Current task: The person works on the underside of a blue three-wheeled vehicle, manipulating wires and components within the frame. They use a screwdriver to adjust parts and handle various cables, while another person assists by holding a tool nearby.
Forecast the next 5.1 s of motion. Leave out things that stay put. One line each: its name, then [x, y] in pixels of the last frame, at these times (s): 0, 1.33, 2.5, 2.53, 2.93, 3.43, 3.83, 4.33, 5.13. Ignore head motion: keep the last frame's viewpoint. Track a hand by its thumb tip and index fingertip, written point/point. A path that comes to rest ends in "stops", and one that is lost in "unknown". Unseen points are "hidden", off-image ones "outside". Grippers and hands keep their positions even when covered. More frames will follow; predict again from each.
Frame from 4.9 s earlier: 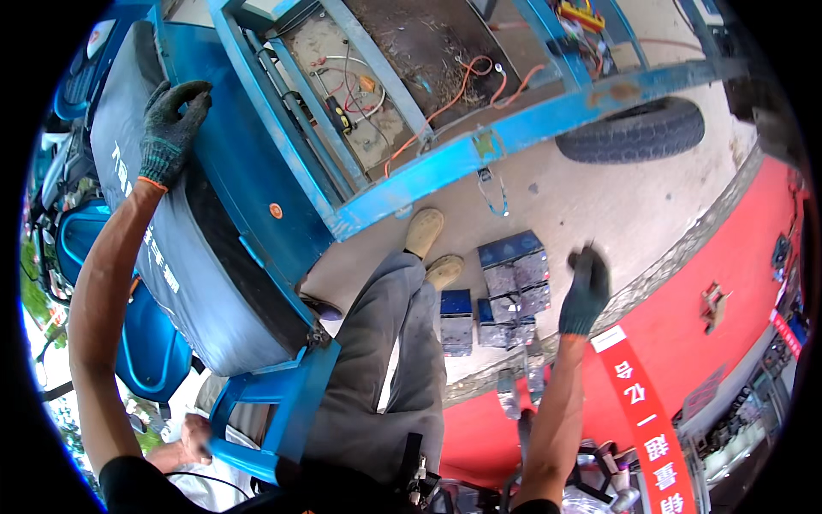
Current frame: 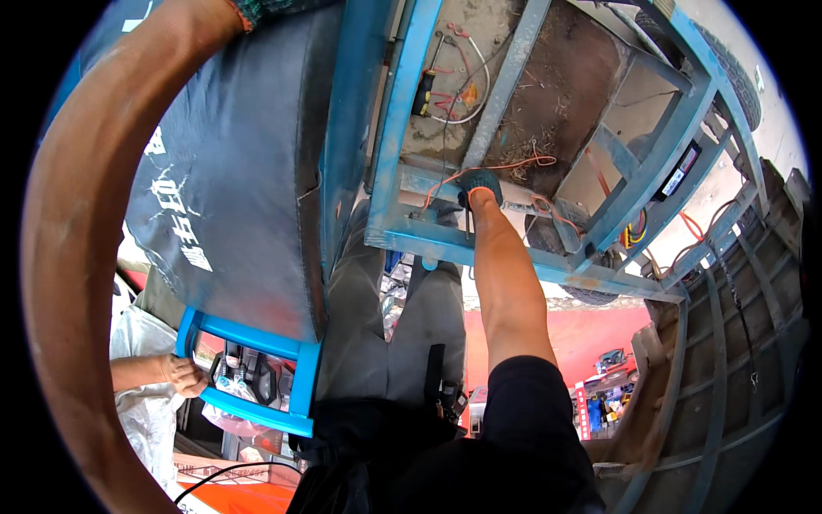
right hand: [460, 174]/[465, 179] [459, 180]/[465, 176] [490, 51]/[510, 51] [489, 52]/[508, 52] [492, 54]/[502, 52] [505, 57]/[519, 54] [713, 38]/[715, 36] [700, 24]/[695, 26] [700, 30]/[700, 32]

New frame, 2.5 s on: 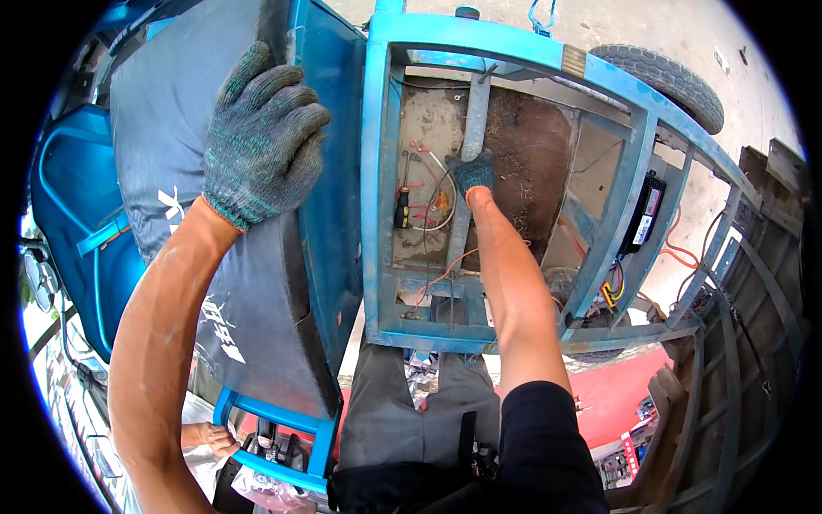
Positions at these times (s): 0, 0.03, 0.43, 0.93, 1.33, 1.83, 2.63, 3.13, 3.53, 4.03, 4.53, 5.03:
small metal socket wrench: [487, 71] [487, 71] [487, 71] [487, 71] [481, 74] [474, 78] [469, 82] [471, 78] [460, 81] [471, 77] [482, 72] [478, 74]
left hand: [310, 129]/[321, 112] [308, 130]/[319, 113] [300, 131]/[315, 113] [308, 129]/[322, 113] [304, 130]/[317, 110] [476, 98]/[465, 82] [484, 88]/[472, 82] [484, 87]/[476, 75] [475, 90]/[465, 81] [480, 89]/[470, 72] [488, 83]/[483, 66] [488, 76]/[476, 63]
right hand: [451, 157]/[470, 150] [450, 158]/[469, 152] [452, 161]/[462, 155] [463, 160]/[477, 152] [634, 65]/[638, 59] [623, 54]/[624, 56] [626, 59]/[630, 59] [630, 51]/[629, 62] [628, 52]/[630, 69] [628, 52]/[629, 65] [629, 55]/[632, 70] [635, 57]/[634, 72]

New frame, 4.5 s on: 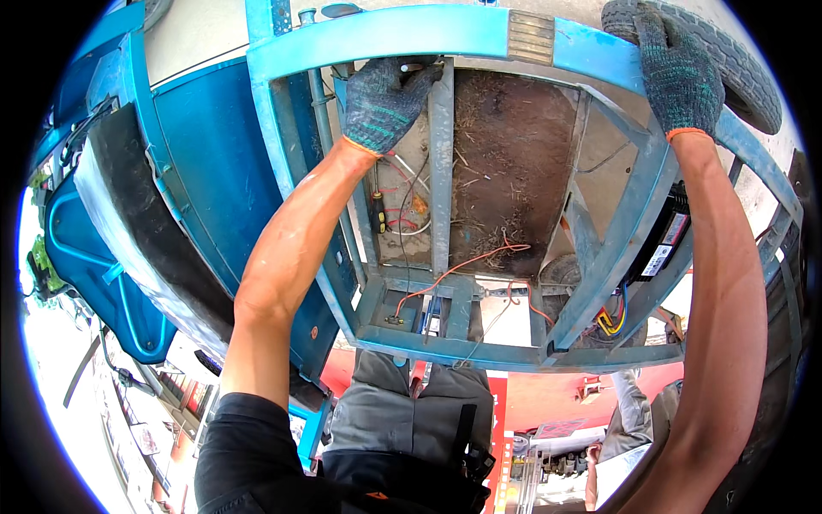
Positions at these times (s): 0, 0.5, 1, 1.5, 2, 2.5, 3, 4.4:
left hand: [435, 75]/[425, 52] [435, 64]/[417, 48] [420, 62]/[409, 55] [431, 67]/[416, 58] [442, 69]/[427, 55] [435, 72]/[419, 59] [439, 68]/[421, 58] [436, 78]/[422, 65]
right hand: [647, 15]/[655, 37] [655, 18]/[658, 41] [646, 12]/[651, 39] [643, 9]/[647, 32] [642, 28]/[651, 18] [648, 13]/[656, 34] stops

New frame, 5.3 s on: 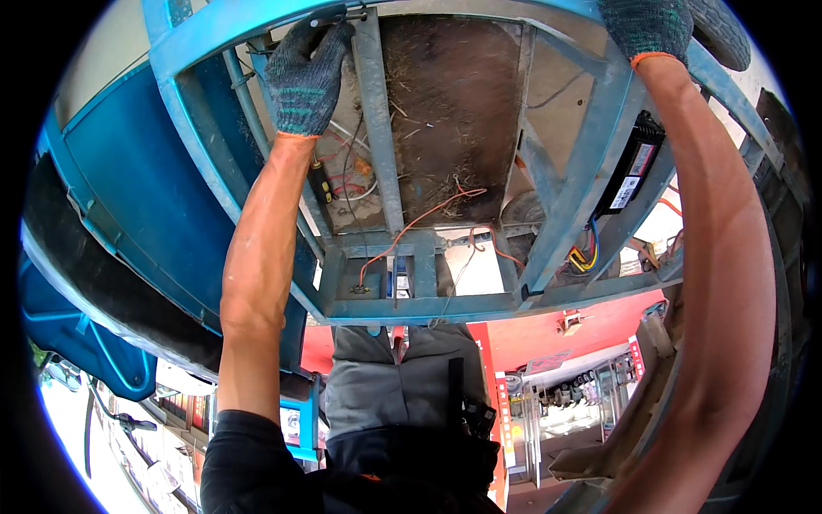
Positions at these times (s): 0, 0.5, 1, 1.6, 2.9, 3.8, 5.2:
small metal socket wrench: [334, 19] hidden hidden [351, 23] [344, 22] stops
left hand: [344, 35]/[332, 17] [340, 26]/[339, 15] [359, 32]/[348, 12] [365, 32]/[349, 16] [371, 44]/[344, 14] [366, 32]/[353, 8] [340, 74]/[324, 39]

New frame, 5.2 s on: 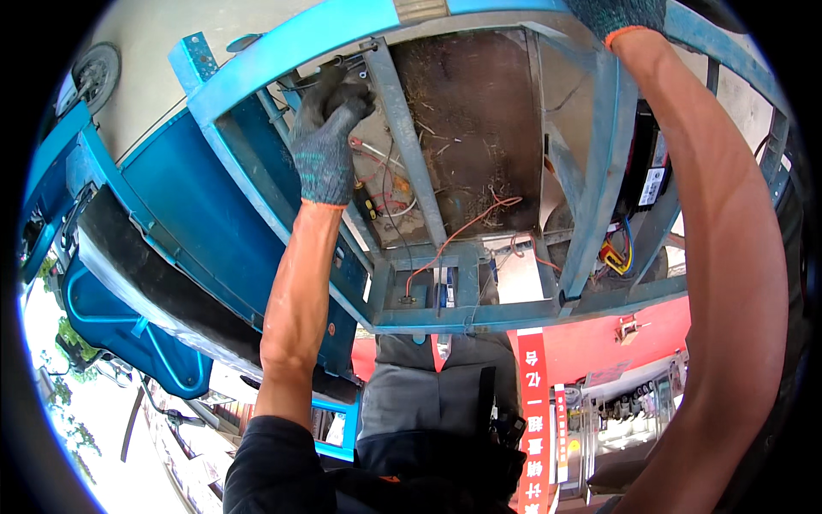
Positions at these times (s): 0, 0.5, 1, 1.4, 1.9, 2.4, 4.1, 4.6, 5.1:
small metal socket wrench: [352, 55] [349, 52] [353, 55] [366, 53] [354, 58] [348, 57] hidden hidden [334, 60]
left hand: [359, 106]/[343, 74] [363, 76]/[355, 44] [358, 101]/[341, 74] [364, 95]/[348, 63] [379, 90]/[353, 54] [367, 90]/[342, 59] [361, 96]/[329, 53] [371, 103]/[347, 61] [383, 96]/[354, 55]

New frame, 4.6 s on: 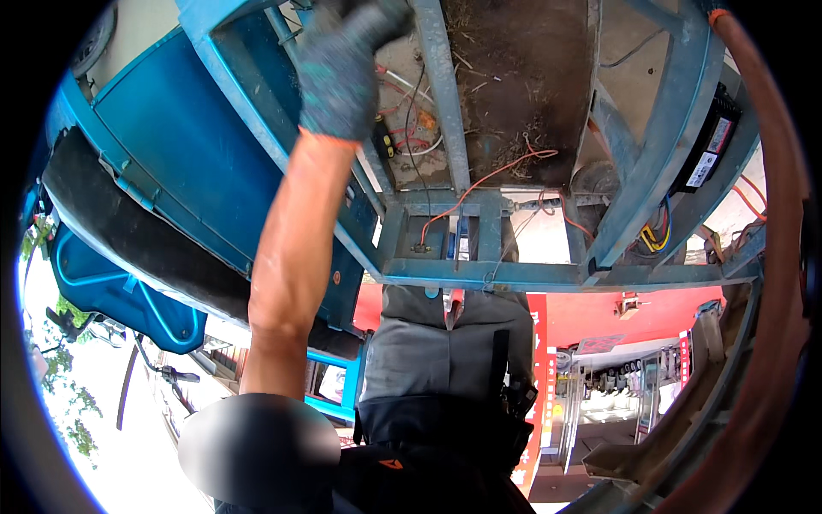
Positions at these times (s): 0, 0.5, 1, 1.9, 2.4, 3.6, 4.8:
left hand: [416, 5]/outside [427, 4]/outside outside outside outside outside outside

